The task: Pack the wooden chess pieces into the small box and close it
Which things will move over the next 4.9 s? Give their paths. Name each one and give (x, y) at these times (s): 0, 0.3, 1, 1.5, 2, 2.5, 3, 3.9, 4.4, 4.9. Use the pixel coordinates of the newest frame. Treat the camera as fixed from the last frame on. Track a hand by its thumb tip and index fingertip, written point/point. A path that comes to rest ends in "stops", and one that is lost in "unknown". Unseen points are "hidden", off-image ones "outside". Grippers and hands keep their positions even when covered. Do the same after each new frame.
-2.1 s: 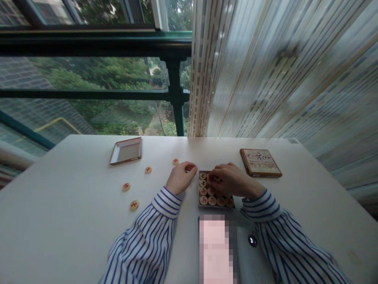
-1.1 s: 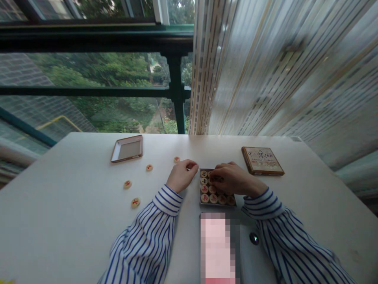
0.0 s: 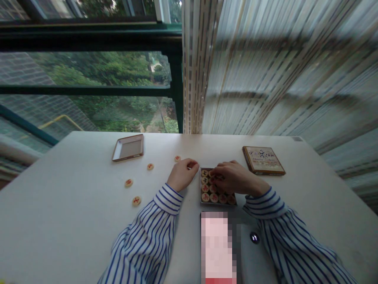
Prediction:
round wooden chess piece: (136, 201) (136, 201) (136, 201) (136, 201) (136, 201) (136, 201) (136, 201) (138, 200) (137, 199) (146, 196)
left hand: (198, 165)/(199, 167) (198, 165)/(199, 166) (199, 165)/(200, 165) (196, 170)/(198, 169) (168, 187)/(170, 184) (138, 197)/(138, 193) (138, 202)/(135, 194) (139, 201)/(139, 195) (140, 202)/(138, 195) (148, 197)/(146, 191)
right hand: (215, 181)/(210, 177) (215, 178)/(213, 175) (218, 172)/(214, 172) (217, 169)/(212, 168) (207, 176)/(203, 175) (197, 175)/(191, 174) (177, 181)/(173, 180) (161, 202)/(160, 200) (167, 201)/(164, 198) (177, 194)/(171, 189)

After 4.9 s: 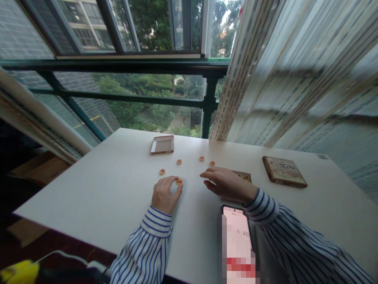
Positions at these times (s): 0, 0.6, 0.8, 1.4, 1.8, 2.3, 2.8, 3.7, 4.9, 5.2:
round wooden chess piece: (179, 182) (194, 174) (202, 171) (221, 166) (228, 162) (231, 160) (229, 163) (228, 166) (227, 176) (226, 177)
left hand: (180, 184)/(178, 178) (196, 178)/(194, 171) (203, 175)/(201, 169) (223, 169)/(221, 162) (230, 166)/(228, 160) (233, 165)/(231, 159) (231, 162)/(228, 162) (228, 164)/(227, 166) (220, 167)/(219, 171) (220, 168)/(219, 172)
right hand: (206, 182)/(200, 179) (225, 175)/(217, 170) (229, 174)/(221, 169) (237, 168)/(231, 165) (236, 163)/(233, 163) (234, 160)/(231, 161) (233, 163)/(227, 162) (230, 169)/(227, 165) (228, 178)/(228, 178) (227, 179)/(228, 179)

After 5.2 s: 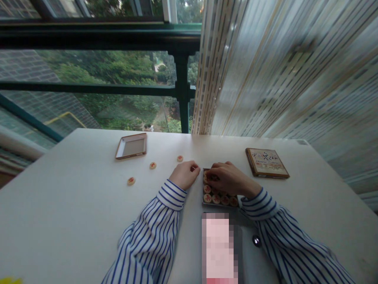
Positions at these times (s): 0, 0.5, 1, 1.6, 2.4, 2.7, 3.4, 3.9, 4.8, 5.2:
round wooden chess piece: (152, 166) (152, 166) (152, 166) (152, 166) hidden hidden (151, 164) (159, 159) (188, 159) (200, 162)
left hand: (200, 169)/(199, 172) (200, 169)/(199, 171) (199, 169)/(199, 171) (198, 168)/(198, 168) (161, 159)/(159, 154) (155, 164)/(151, 158) (155, 166)/(154, 169) (161, 159)/(160, 156) (193, 163)/(191, 156) (204, 168)/(202, 160)
right hand: (208, 181)/(209, 180) (209, 181)/(210, 180) (210, 182)/(208, 181) (210, 181)/(206, 176) (198, 171)/(194, 168) (192, 172)/(189, 169) (195, 173)/(192, 171) (200, 172)/(196, 168) (212, 169)/(208, 165) (213, 164)/(209, 160)

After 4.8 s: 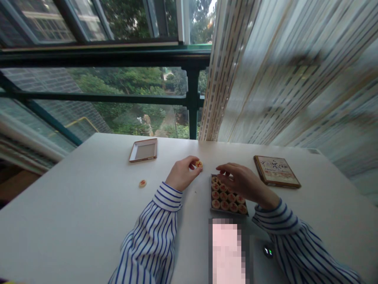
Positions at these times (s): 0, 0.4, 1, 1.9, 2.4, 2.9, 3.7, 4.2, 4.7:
round wooden chess piece: (198, 164) (209, 168) (215, 171) (217, 174) (218, 175) (218, 174) (215, 178) stops
left hand: (202, 168)/(200, 161) (212, 174)/(210, 166) (219, 176)/(217, 170) (218, 172)/(217, 173) (217, 173)/(218, 174) (210, 171)/(211, 171) (209, 174)/(209, 173) stops
right hand: (220, 175)/(216, 171) (222, 170)/(218, 166) (219, 172)/(215, 172) (221, 177)/(216, 175) (220, 178)/(216, 176) (220, 178)/(217, 175) (219, 180)/(217, 178) stops

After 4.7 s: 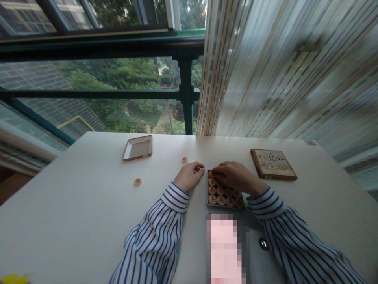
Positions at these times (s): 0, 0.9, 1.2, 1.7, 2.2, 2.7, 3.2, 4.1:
round wooden chess piece: hidden hidden hidden (197, 165) (196, 164) (197, 165) (197, 164) (210, 162)
left hand: (204, 170)/(205, 168) (203, 170)/(204, 169) (202, 170)/(203, 168) (187, 161)/(188, 160) (197, 165)/(198, 160) (198, 167)/(199, 162) (198, 166)/(199, 161) (211, 166)/(211, 157)
right hand: (216, 175)/(212, 174) (215, 176)/(212, 174) (215, 175)/(213, 174) (216, 170)/(214, 169) (217, 167)/(214, 164) (218, 166)/(215, 163) (219, 165)/(216, 162) (219, 163)/(215, 164)

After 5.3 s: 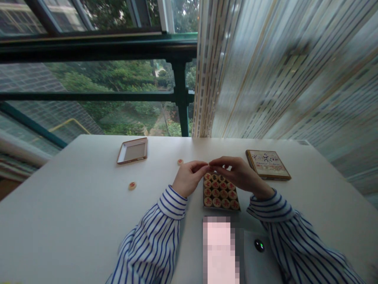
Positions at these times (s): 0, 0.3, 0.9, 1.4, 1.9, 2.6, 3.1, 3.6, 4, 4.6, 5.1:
round wooden chess piece: (210, 167) (210, 168) (211, 167) (212, 168) (211, 166) (212, 168) (214, 169) (217, 173) (217, 175) stops
left hand: (211, 167)/(211, 166) (211, 169)/(212, 168) (210, 166)/(210, 167) (211, 167)/(212, 168) (209, 164)/(210, 166) (212, 167)/(211, 168) (206, 167)/(206, 168) (204, 169)/(203, 168) (203, 171)/(202, 169) stops
right hand: (214, 169)/(208, 166) (214, 169)/(208, 167) (215, 167)/(210, 165) (215, 167)/(211, 166) (215, 171)/(210, 164) (213, 174)/(210, 168) (216, 174)/(212, 171) (217, 176)/(216, 175) stops

